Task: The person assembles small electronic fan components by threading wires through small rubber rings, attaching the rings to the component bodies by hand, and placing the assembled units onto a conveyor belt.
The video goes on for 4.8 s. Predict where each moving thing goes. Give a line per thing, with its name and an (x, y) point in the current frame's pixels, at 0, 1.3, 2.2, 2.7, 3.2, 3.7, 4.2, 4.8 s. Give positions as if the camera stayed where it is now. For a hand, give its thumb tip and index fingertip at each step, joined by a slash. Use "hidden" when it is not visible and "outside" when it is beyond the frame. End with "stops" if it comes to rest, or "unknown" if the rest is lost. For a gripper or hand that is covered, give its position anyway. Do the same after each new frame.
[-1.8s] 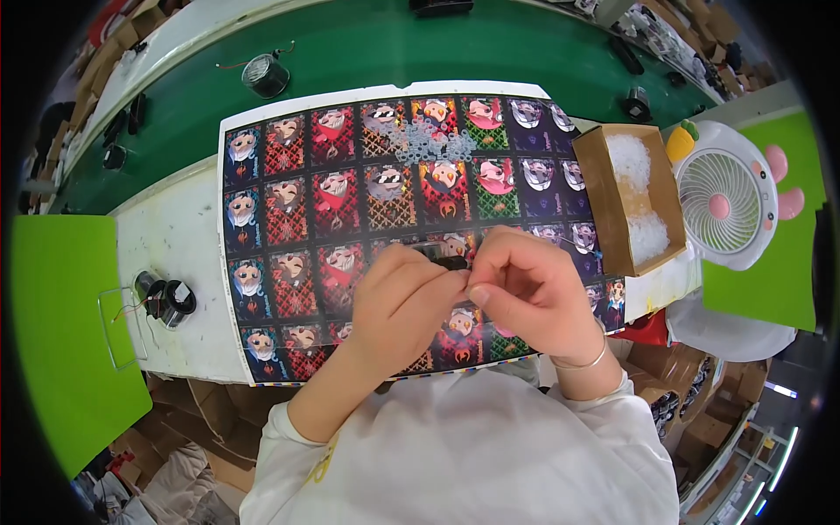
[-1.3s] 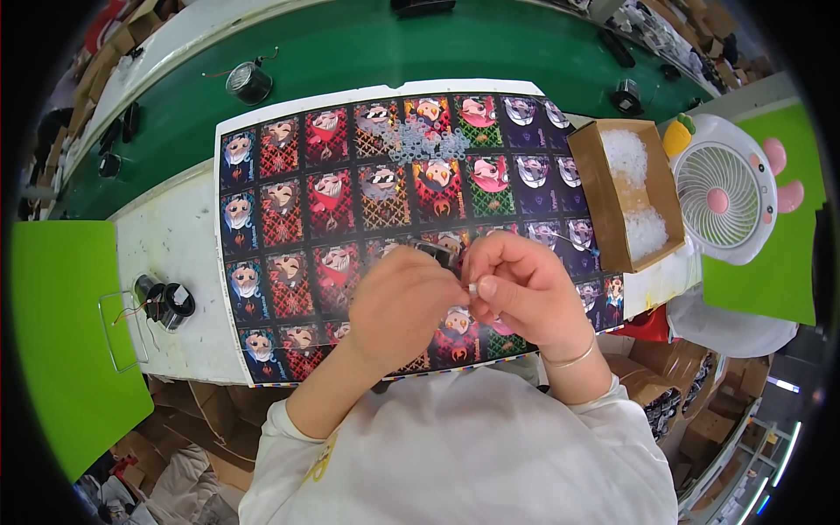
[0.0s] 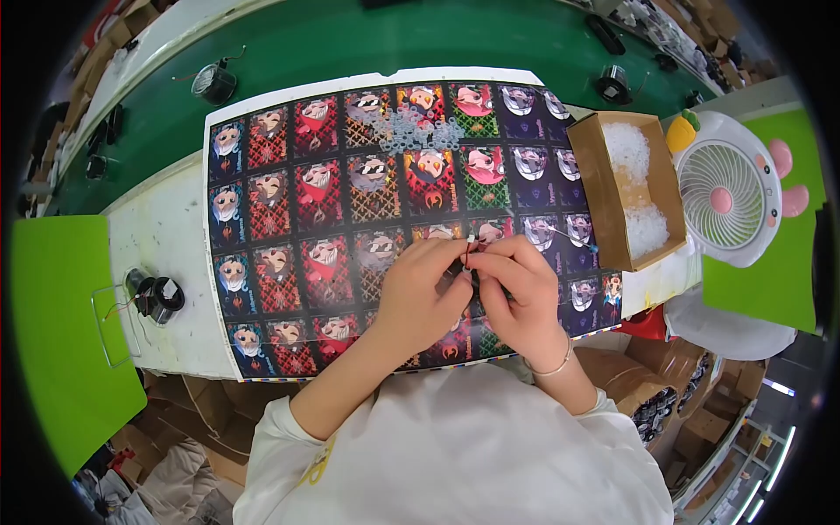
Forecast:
black blower fan unit with wires: (457, 273) (458, 274) (421, 63) (412, 23) stops
black blower fan unit with wires: (612, 84) (612, 84) (612, 84) (544, 54) (364, 282) (397, 279) hidden hidden
thin metal pick with blue handle: (585, 236) (475, 257) (545, 228) (569, 217) stops
left hand: (462, 276)/(468, 247) (452, 267)/(461, 237) (348, 451)/(310, 407) (357, 418)/(373, 403) (333, 260)/(362, 211) (438, 292)/(447, 271) (444, 300)/(449, 275) (457, 298)/(465, 262)
right hand: (485, 275)/(470, 258) (487, 264)/(485, 257) (401, 108)/(433, 50) (530, 49)/(552, 31) (386, 350)/(377, 345) (465, 157)/(477, 154) (464, 309)/(468, 291) (476, 302)/(479, 293)

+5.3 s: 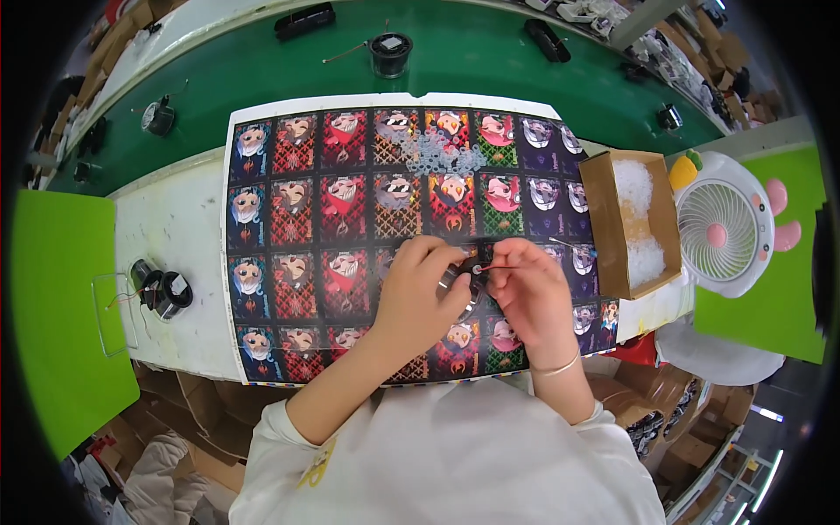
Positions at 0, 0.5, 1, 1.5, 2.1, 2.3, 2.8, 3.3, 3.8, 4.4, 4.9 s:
black blower fan unit with wires: (462, 276) (465, 287) (462, 281) (462, 286) (435, 279) (430, 294) (400, 285) (426, 275) (467, 265) (474, 268) (468, 290)
thin metal pick with blue handle: (574, 245) (574, 245) (574, 245) (480, 284) (529, 245) hidden hidden hidden hidden (543, 250) (543, 250)
left hand: (456, 278)/(460, 251) (461, 279)/(475, 254) (457, 280)/(475, 253) (459, 278)/(470, 251) (418, 282)/(429, 247) (396, 311)/(403, 272) (408, 323)/(404, 309) (468, 304)/(480, 285) (485, 313)/(497, 295) (481, 312)/(499, 288) (452, 299)/(458, 264)
right hand: (512, 256)/(499, 248) (485, 286)/(481, 269) (518, 279)/(522, 278) (486, 298)/(483, 273) (541, 255)/(538, 241) (536, 234)/(534, 222) (486, 163)/(487, 156) (517, 275)/(523, 270) (505, 309)/(513, 297) (506, 309)/(508, 294) (511, 299)/(504, 286)

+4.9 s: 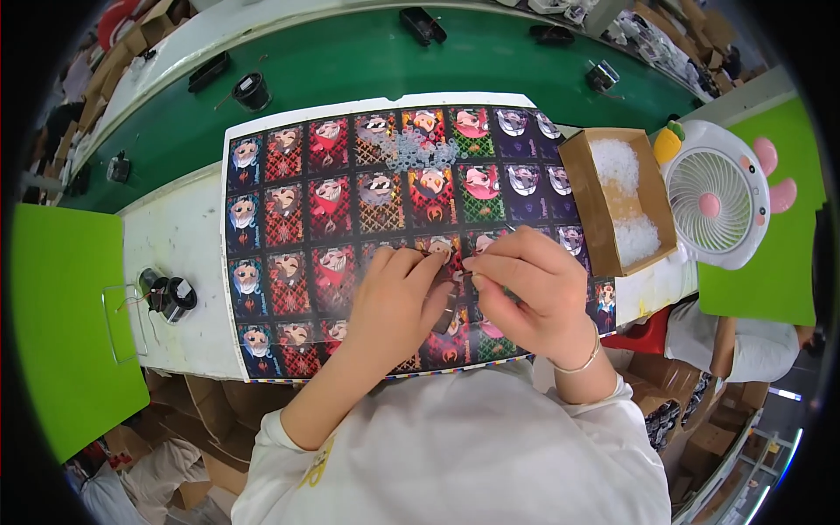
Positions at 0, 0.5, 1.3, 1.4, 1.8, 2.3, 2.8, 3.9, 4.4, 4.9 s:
black blower fan unit with wires: (446, 276) (440, 294) (446, 290) (446, 291) (447, 290) (445, 288) (447, 291) (360, 252) (285, 65) (213, 106)
black blower fan unit with wires: (602, 76) (602, 76) (602, 76) (602, 76) (602, 76) (602, 76) (602, 76) (602, 76) (523, 50) (367, 199)
thin metal pick with blue handle: (512, 230) (512, 230) (455, 276) (455, 276) (453, 278) (451, 276) (455, 279) (516, 221) (535, 231) (535, 231)
left hand: (437, 289)/(439, 253) (441, 282)/(453, 254) (438, 280)/(457, 250) (437, 280)/(458, 251) (438, 280)/(454, 250) (436, 281)/(455, 247) (441, 279)/(452, 247) (335, 249)/(364, 213) (302, 72)/(312, 51) (392, 280)/(391, 229)
right hand: (486, 279)/(475, 265) (458, 280)/(448, 267) (469, 296)/(463, 279) (470, 297)/(462, 278) (474, 297)/(462, 277) (468, 299)/(456, 281) (470, 297)/(462, 280) (527, 224)/(529, 208) (510, 62)/(536, 57) (402, 290)/(431, 224)

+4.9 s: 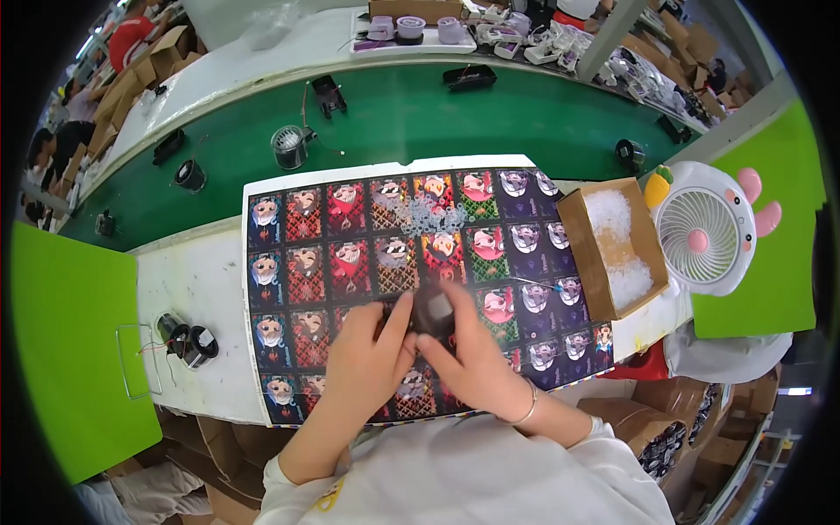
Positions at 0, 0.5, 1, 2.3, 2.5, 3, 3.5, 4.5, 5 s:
black blower fan unit with wires: (428, 312) (424, 325) (397, 313) (386, 313) (398, 315) (413, 318) (408, 313) (395, 311) (397, 305)
thin metal pick with blue handle: (537, 285) (537, 285) (537, 285) (537, 285) (537, 285) (537, 285) (511, 295) (450, 317) (450, 319)
left hand: (409, 336)/(409, 293) (434, 348)/(441, 331) (445, 344)/(445, 337) (449, 348)/(453, 339) (454, 361)/(457, 353) (432, 323)/(441, 298) (431, 325)/(448, 296) (436, 318)/(445, 292) (435, 318)/(444, 293)
right hand: (419, 345)/(443, 285) (474, 220)/(476, 210) (460, 339)/(464, 328) (466, 346)/(466, 335) (463, 354)/(469, 349) (462, 316)/(450, 303) (492, 308)/(488, 278) (458, 325)/(458, 315) (458, 328)/(456, 306)

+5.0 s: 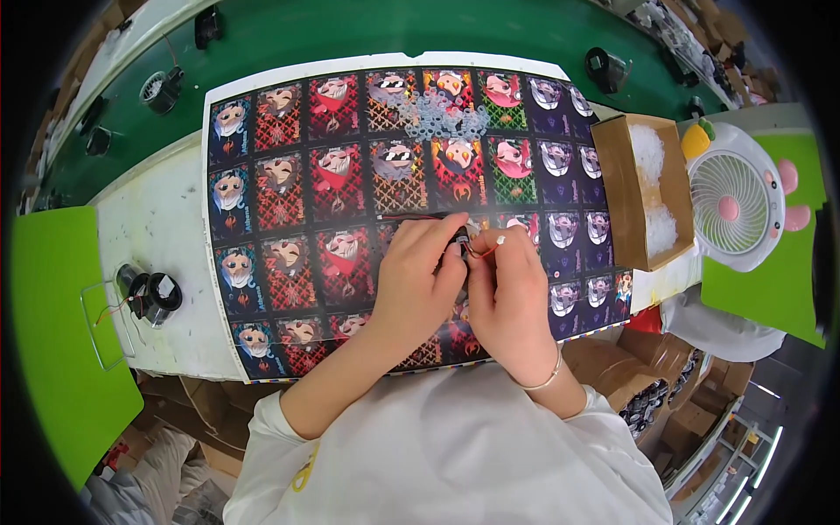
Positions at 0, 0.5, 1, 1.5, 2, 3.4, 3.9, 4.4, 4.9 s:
black blower fan unit with wires: (458, 256) (464, 259) (468, 261) (469, 260) (458, 271) (441, 233) (437, 239) (448, 237) (466, 254)
thin metal pick with blue handle: (471, 251) (471, 247) (471, 239) (477, 238) (570, 215) stops
left hand: (448, 246)/(462, 216) (446, 244)/(461, 216) (453, 243)/(461, 217) (455, 241)/(462, 219) (437, 259)/(444, 220) (506, 285)/(508, 269) (502, 283)/(519, 249) (511, 265)/(519, 253) (470, 259)/(485, 225)
right hand: (477, 262)/(479, 235) (490, 251)/(476, 239) (490, 241)/(481, 233) (497, 244)/(490, 238) (471, 298)/(468, 267) (540, 289)/(545, 273) (527, 286)/(526, 274) (525, 262)/(528, 253) (572, 213)/(559, 213)

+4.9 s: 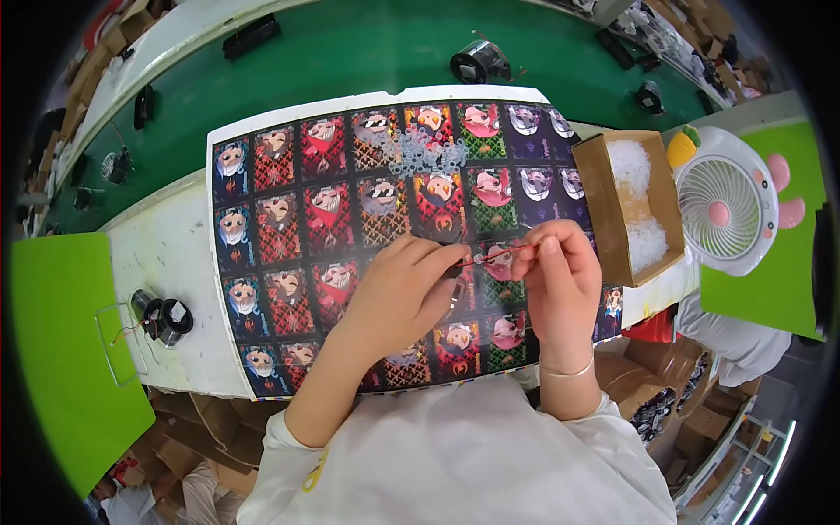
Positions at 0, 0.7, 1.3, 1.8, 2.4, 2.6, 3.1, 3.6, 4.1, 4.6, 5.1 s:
black blower fan unit with wires: (446, 282) (445, 276) (436, 273) (440, 272) (450, 272) (444, 280) (228, 64) (245, 65) stops
black blower fan unit with wires: (479, 63) (479, 63) (479, 63) (479, 63) (479, 63) (479, 63) (479, 63) (397, 46) (387, 85) (470, 282) (483, 275)
thin metal pick with blue handle: (547, 238) (547, 238) (540, 237) (460, 268) (462, 256) (485, 237) (580, 227) stops
left hand: (453, 285)/(464, 254) (446, 265)/(454, 240) (440, 259)/(453, 234) (444, 265)/(450, 236) (444, 256)/(451, 237) (437, 265)/(445, 247) (255, 64)/(247, 62) (393, 83)/(394, 69) (336, 138)/(337, 105) (442, 339)/(470, 297) (443, 284)/(469, 258)
right hand: (545, 237)/(532, 238) (480, 252)/(467, 240) (537, 241)/(538, 214) (468, 279)/(469, 274) (478, 261)/(467, 250) (507, 246)/(495, 236) (480, 178)/(471, 168) (466, 176)/(466, 168) (490, 256)/(493, 250) (482, 313)/(483, 301) (474, 309)/(495, 293)

